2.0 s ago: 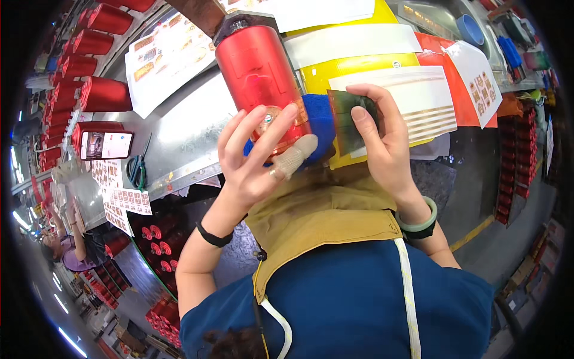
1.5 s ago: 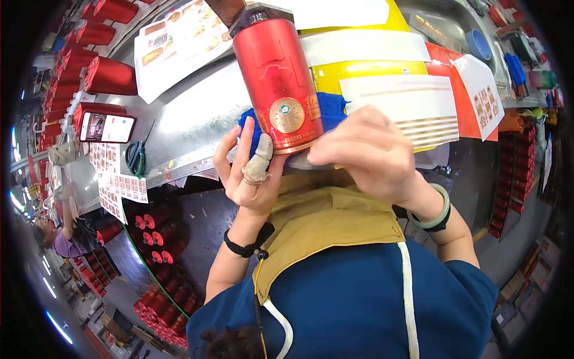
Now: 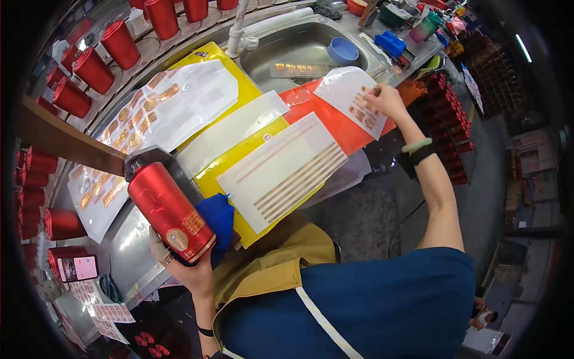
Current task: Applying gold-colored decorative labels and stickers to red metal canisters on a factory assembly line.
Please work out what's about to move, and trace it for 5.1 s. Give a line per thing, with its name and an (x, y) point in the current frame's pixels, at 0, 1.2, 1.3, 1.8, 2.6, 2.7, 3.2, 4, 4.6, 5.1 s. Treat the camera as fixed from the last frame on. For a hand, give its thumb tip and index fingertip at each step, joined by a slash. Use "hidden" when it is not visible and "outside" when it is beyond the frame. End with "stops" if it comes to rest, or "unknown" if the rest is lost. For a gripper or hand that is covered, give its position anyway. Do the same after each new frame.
gold decal with two large characters: hidden hidden hidden hidden (366, 71) (347, 65) (305, 88) (157, 203) stops
left hand: (208, 239)/(154, 229) (208, 237)/(157, 228) (205, 238)/(156, 229) (204, 239)/(158, 231) (204, 239)/(157, 232) (205, 238)/(156, 231) (220, 242)/(154, 222) (175, 213)/(151, 191) stops
right hand: (362, 97)/(370, 98) (355, 91)/(343, 81) (366, 115)/(350, 98) (361, 114)/(350, 99) (359, 66)/(366, 64) (337, 58)/(342, 55) (260, 71)/(265, 65) (154, 191)/(153, 180) (152, 183)/(153, 176) (149, 183)/(151, 176)

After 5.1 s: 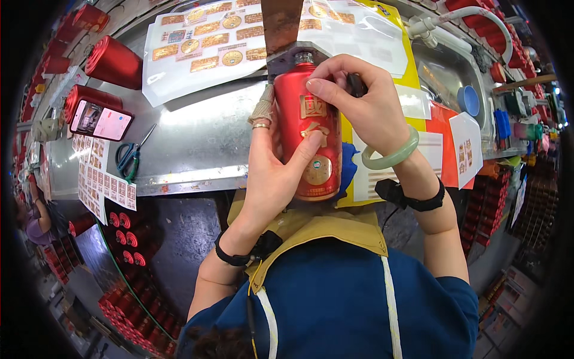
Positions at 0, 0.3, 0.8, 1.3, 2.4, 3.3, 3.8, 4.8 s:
dark green scraper card: (355, 85) (353, 85) (354, 84) (357, 83) (361, 127) (319, 74) (338, 53) hidden
left hand: (317, 135)/(289, 94) (306, 125)/(287, 92) (304, 128)/(288, 93) (311, 133)/(289, 91) (292, 124)/(286, 90) (244, 84)/(275, 76) (258, 83)/(288, 78) (237, 91)/(280, 85)
right hand: (314, 86)/(314, 80) (312, 85)/(313, 80) (312, 86)/(313, 81) (315, 81)/(315, 73) (324, 130)/(336, 86) (339, 86)/(318, 60) (355, 64)/(336, 44) (304, 137)/(286, 125)

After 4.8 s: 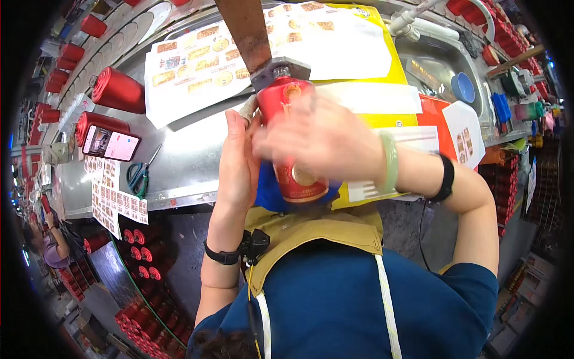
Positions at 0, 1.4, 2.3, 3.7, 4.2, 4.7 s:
dark green scraper card: hidden (358, 89) (336, 71) (370, 100) (361, 100) (328, 82)
left hand: (225, 109)/(267, 99) (287, 133)/(278, 103) (290, 81)/(279, 84) (311, 129)/(279, 101) (314, 130)/(281, 104) (234, 111)/(265, 97)
right hand: (288, 143)/(270, 134) (361, 83)/(362, 61) (340, 73)/(335, 53) (368, 107)/(375, 88) (359, 101)/(366, 82) (303, 191)/(284, 186)

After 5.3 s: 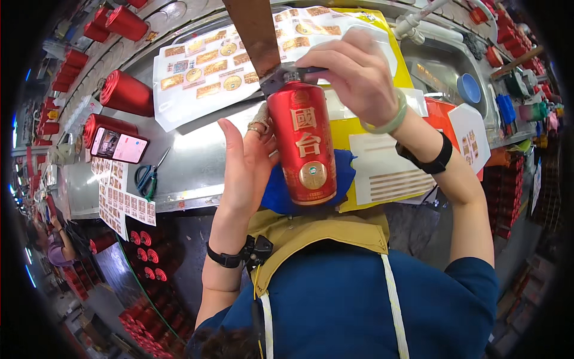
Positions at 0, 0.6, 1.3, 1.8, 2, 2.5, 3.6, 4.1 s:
dark green scraper card: (305, 72) (297, 158) (320, 117) (318, 141) (317, 150) (318, 185) (314, 189) (393, 138)
left hand: (218, 115)/(281, 108) (224, 114)/(288, 110) (228, 114)/(275, 98) (311, 186)/(274, 138) (310, 187)/(286, 142) (310, 185)/(288, 139) (308, 188)/(273, 152) (317, 189)/(299, 151)
right hand: (317, 74)/(305, 64) (327, 165)/(313, 172) (343, 120)/(333, 115) (330, 210)/(312, 216) (340, 158)/(328, 158) (332, 183)/(322, 181) (336, 188)/(328, 191) (376, 138)/(377, 123)

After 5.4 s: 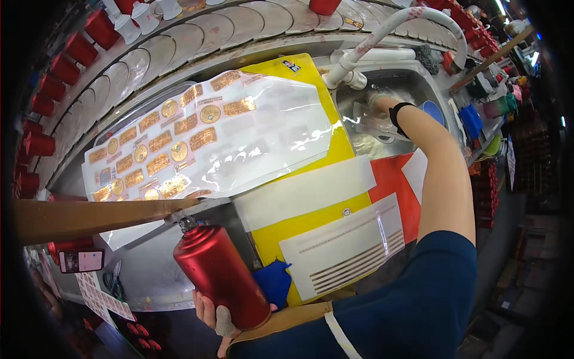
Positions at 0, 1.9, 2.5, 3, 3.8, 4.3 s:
dark green scraper card: hidden (404, 103) hidden hidden hidden (326, 282)
long strip of gold decals: hidden (380, 109) (304, 164) (308, 177) (303, 211) (303, 211)
gold square seal decal: hidden hidden hidden hidden (389, 133) (275, 292)
left hand: (272, 304)/(211, 307) (269, 292)/(217, 292) (269, 291)/(220, 291) (267, 291)/(219, 291) (263, 298)/(198, 283) (264, 302)/(202, 274)
right hand: (372, 112)/(369, 106) (403, 116)/(389, 104) (342, 128)/(335, 117) (366, 149)/(357, 136) (389, 118)/(389, 113) (289, 280)/(274, 277)

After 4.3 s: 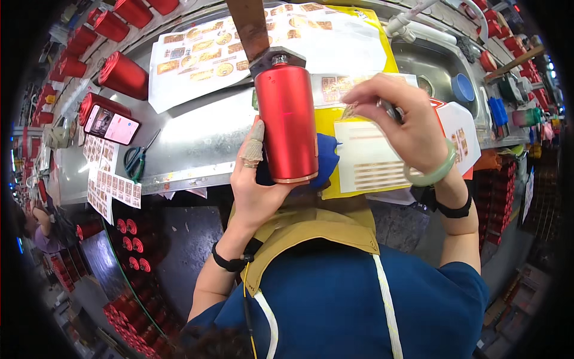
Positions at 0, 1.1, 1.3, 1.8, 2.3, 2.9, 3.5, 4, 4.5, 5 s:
dark green scraper card: (391, 110) (324, 86) (325, 86) (329, 84) (329, 84) (336, 112) (312, 161) (312, 160) (341, 121) (329, 109)
gold square seal decal: (348, 111) (290, 108) stops
left hand: (307, 177)/(263, 121) (296, 122)/(270, 96) (296, 121)/(267, 93) (281, 113)/(260, 91) (298, 124)/(266, 90) (277, 109)/(261, 87) (278, 111)/(263, 89) (270, 112)/(252, 92) (251, 106)/(241, 94) (283, 120)/(263, 92)
right hand: (359, 110)/(350, 98) (282, 94)/(305, 85) (282, 92)/(304, 85) (286, 84)/(303, 85) (286, 89)/(303, 82) (338, 89)/(327, 81) (308, 146)/(304, 132) (309, 147)/(305, 130) (347, 106)/(337, 94) (297, 110)/(310, 112)

